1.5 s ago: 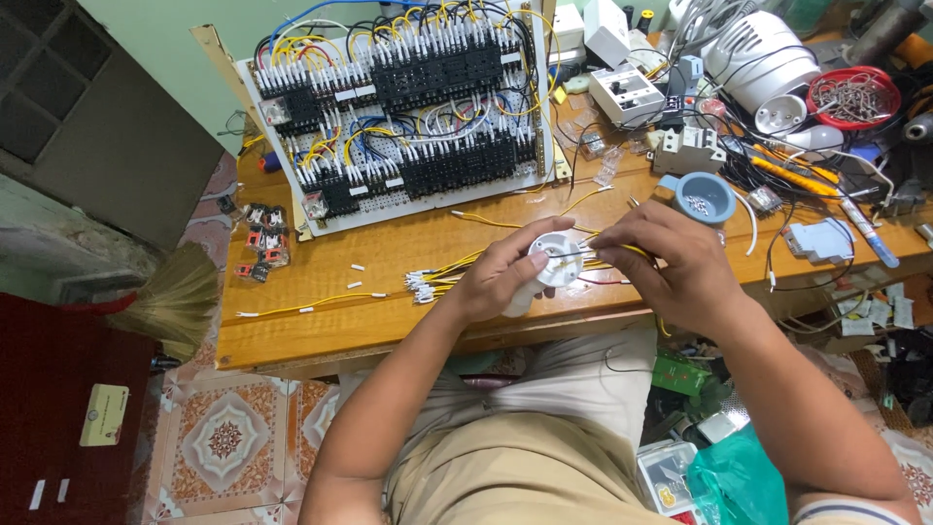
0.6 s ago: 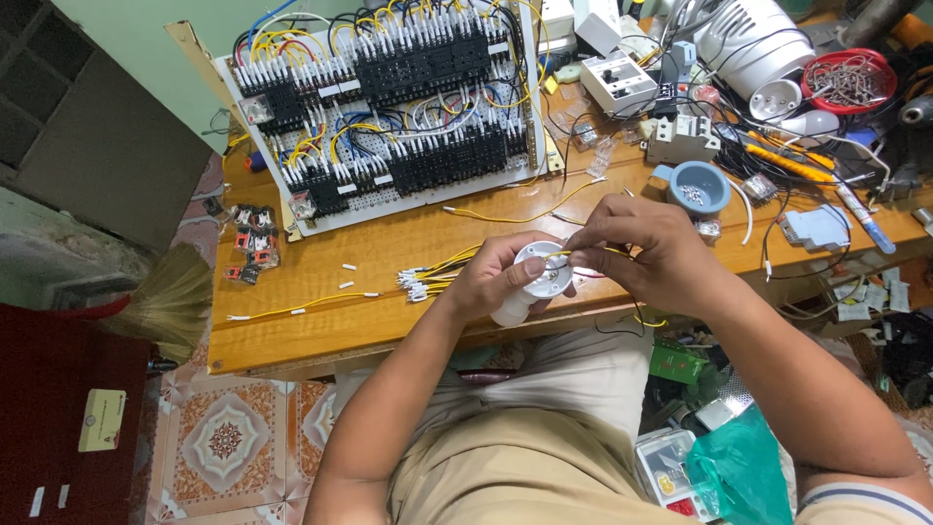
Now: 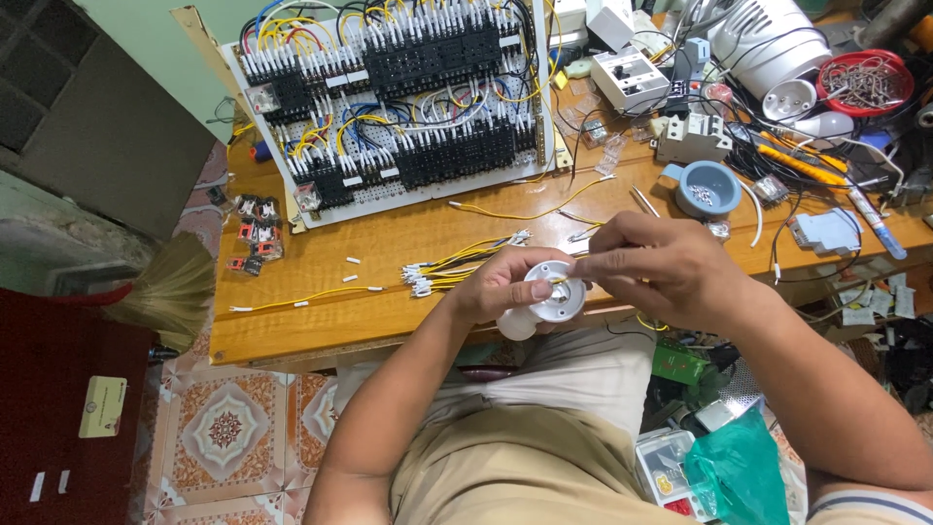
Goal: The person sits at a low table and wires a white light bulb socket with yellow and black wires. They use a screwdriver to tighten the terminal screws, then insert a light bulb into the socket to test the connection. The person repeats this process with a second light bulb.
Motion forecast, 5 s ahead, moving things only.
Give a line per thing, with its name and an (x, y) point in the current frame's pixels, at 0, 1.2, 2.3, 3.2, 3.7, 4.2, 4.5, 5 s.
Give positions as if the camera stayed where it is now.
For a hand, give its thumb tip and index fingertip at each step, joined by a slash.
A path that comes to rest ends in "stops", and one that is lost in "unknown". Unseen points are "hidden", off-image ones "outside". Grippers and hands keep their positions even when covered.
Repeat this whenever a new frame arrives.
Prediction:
white socket with bulb and yellow-black wires: (547, 296) (549, 314) (572, 311) (540, 288) (544, 301) (565, 322) (547, 297) (533, 283)
left hand: (542, 292)/(583, 278) (548, 312)/(580, 289) (531, 312)/(525, 278) (516, 280)/(518, 240) (527, 313)/(525, 274) (517, 315)/(536, 276) (513, 295)/(518, 262) (534, 290)/(533, 262)
right hand: (594, 275)/(578, 272) (603, 265)/(596, 263) (595, 324)/(579, 285) (616, 270)/(604, 265) (620, 360)/(605, 372) (581, 309)/(572, 305) (545, 313)/(540, 334) (563, 298)/(555, 293)

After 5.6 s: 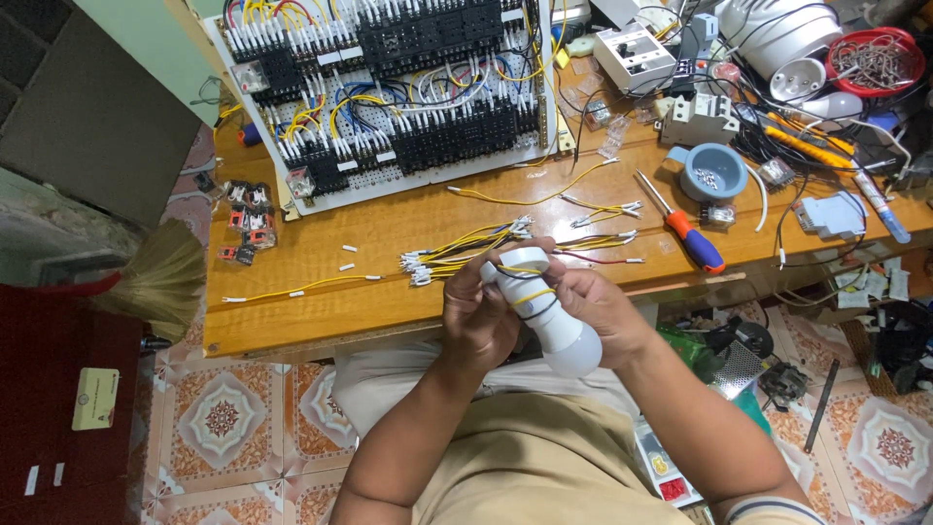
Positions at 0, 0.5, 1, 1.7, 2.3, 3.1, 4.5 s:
white socket with bulb and yellow-black wires: (544, 311) (557, 306) (537, 307) (556, 309) (572, 327) (564, 256) (550, 317)
left hand: (496, 287)/(505, 248) (522, 288)/(516, 246) (518, 277)/(513, 249) (502, 277)/(506, 264) (531, 312)/(515, 293) (536, 277)/(510, 274) (531, 318)/(503, 287)
right hand: (560, 286)/(550, 303) (552, 276)/(559, 275) (569, 266)/(570, 266) (577, 289)/(573, 290) (569, 296)/(559, 302) (544, 309)/(531, 326) (571, 293)/(557, 284)

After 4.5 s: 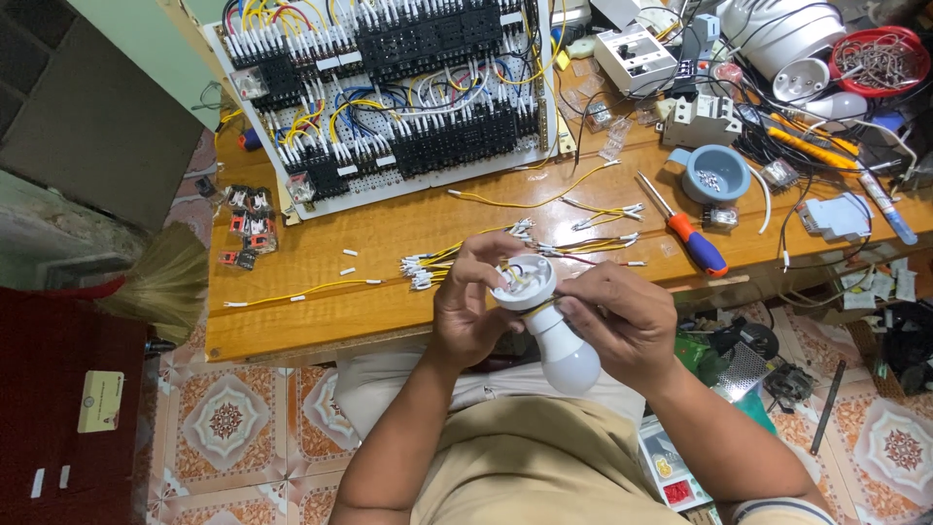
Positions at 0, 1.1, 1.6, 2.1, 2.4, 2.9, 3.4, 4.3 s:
white socket with bulb and yellow-black wires: (545, 321) (516, 314) (523, 306) (520, 304) (510, 292) (507, 288) (508, 289) (529, 321)
left hand: (526, 323)/(498, 291) (523, 308)/(509, 248) (499, 305)/(521, 238) (511, 300)/(526, 248) (520, 305)/(507, 245) (524, 306)/(499, 249) (518, 305)/(498, 246) (545, 335)/(516, 287)
right hand: (566, 297)/(552, 287) (567, 283)/(560, 278) (600, 284)/(607, 272) (594, 258)/(598, 220) (568, 293)/(569, 283) (544, 306)/(548, 302) (539, 292)/(545, 278) (554, 302)/(551, 302)

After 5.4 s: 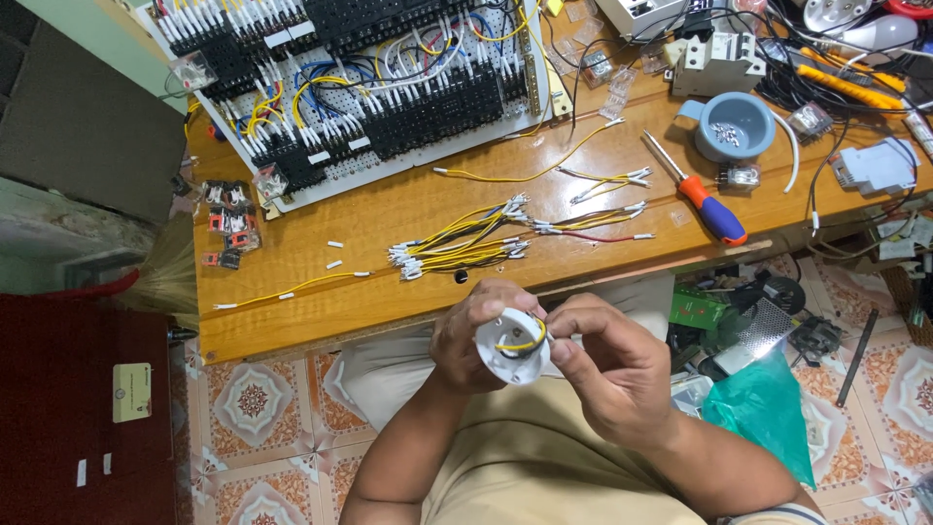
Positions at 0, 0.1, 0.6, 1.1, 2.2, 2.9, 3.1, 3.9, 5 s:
white socket with bulb and yellow-black wires: (513, 347) (513, 340) (518, 351) (522, 336) (507, 316) (524, 317) (522, 318) (518, 298) (494, 288)
left hand: (544, 341)/(504, 305) (535, 340)/(500, 304) (536, 350)/(511, 317) (530, 340)/(507, 299) (486, 328)/(516, 254) (512, 330)/(527, 259) (506, 321)/(535, 259) (527, 307)/(522, 250) (494, 294)/(482, 247)
right hand: (551, 351)/(547, 336) (549, 344)/(545, 329) (555, 349)/(551, 333) (560, 349)/(555, 324) (548, 287)/(537, 260) (564, 293)/(557, 293) (559, 290)/(562, 297) (549, 284)/(547, 212) (534, 331)/(537, 268)

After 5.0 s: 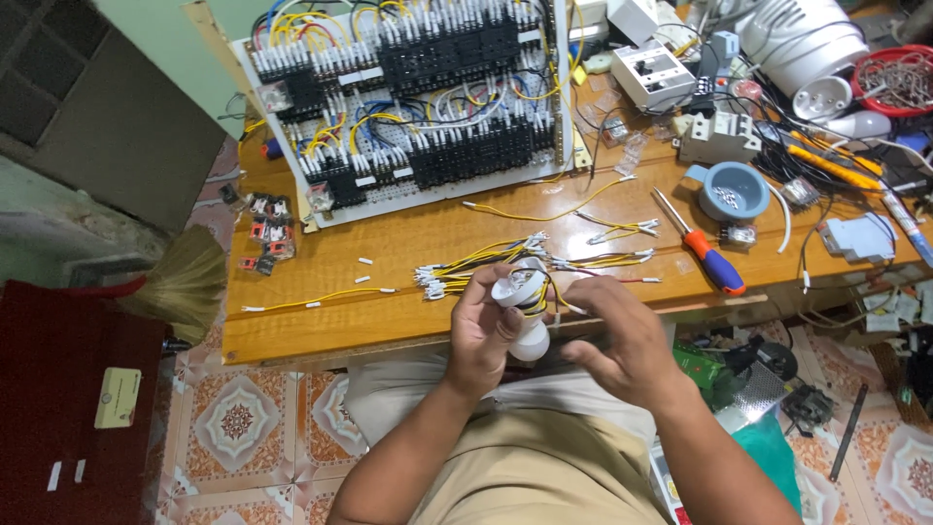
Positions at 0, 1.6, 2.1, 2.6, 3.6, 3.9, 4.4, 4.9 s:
white socket with bulb and yellow-black wires: (523, 309) hidden (302, 26) hidden hidden hidden hidden hidden
left hand: (525, 314)/(514, 272) (304, 29)/outside (322, 48)/(319, 11) (186, 14)/outside (392, 300)/(386, 295) (412, 283)/(407, 279) (378, 301)/(377, 290) (391, 294)/(386, 289)

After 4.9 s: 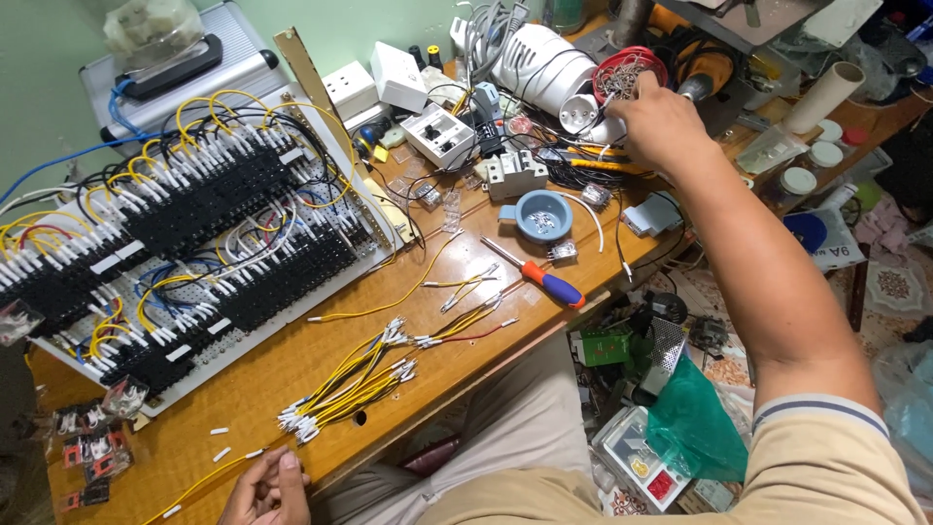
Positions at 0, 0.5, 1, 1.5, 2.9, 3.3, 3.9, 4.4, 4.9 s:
white bulb socket without wires: (577, 115) (577, 115) (577, 115) (577, 115) (557, 107) (555, 60) (341, 304) (310, 340) (309, 342)
white light bulb with metal screw base: (608, 131) (591, 145) (576, 156) (578, 119) (552, 120) (540, 113) (334, 375) (332, 343) (312, 359)
left hand: (288, 462)/(282, 457) (293, 463)/(285, 459) (297, 464)/(289, 457) (293, 464)/(286, 459) (295, 454)/(287, 450) (295, 454)/(287, 448) (339, 304)/(352, 246) (367, 318)/(346, 285) (364, 320)/(323, 280)
right hand: (641, 131)/(614, 112) (627, 128)/(619, 115) (617, 161)/(619, 105) (634, 110)/(617, 78) (581, 101)/(576, 95) (586, 70)/(584, 66) (401, 290)/(407, 274) (401, 267)/(405, 262) (393, 296)/(383, 255)

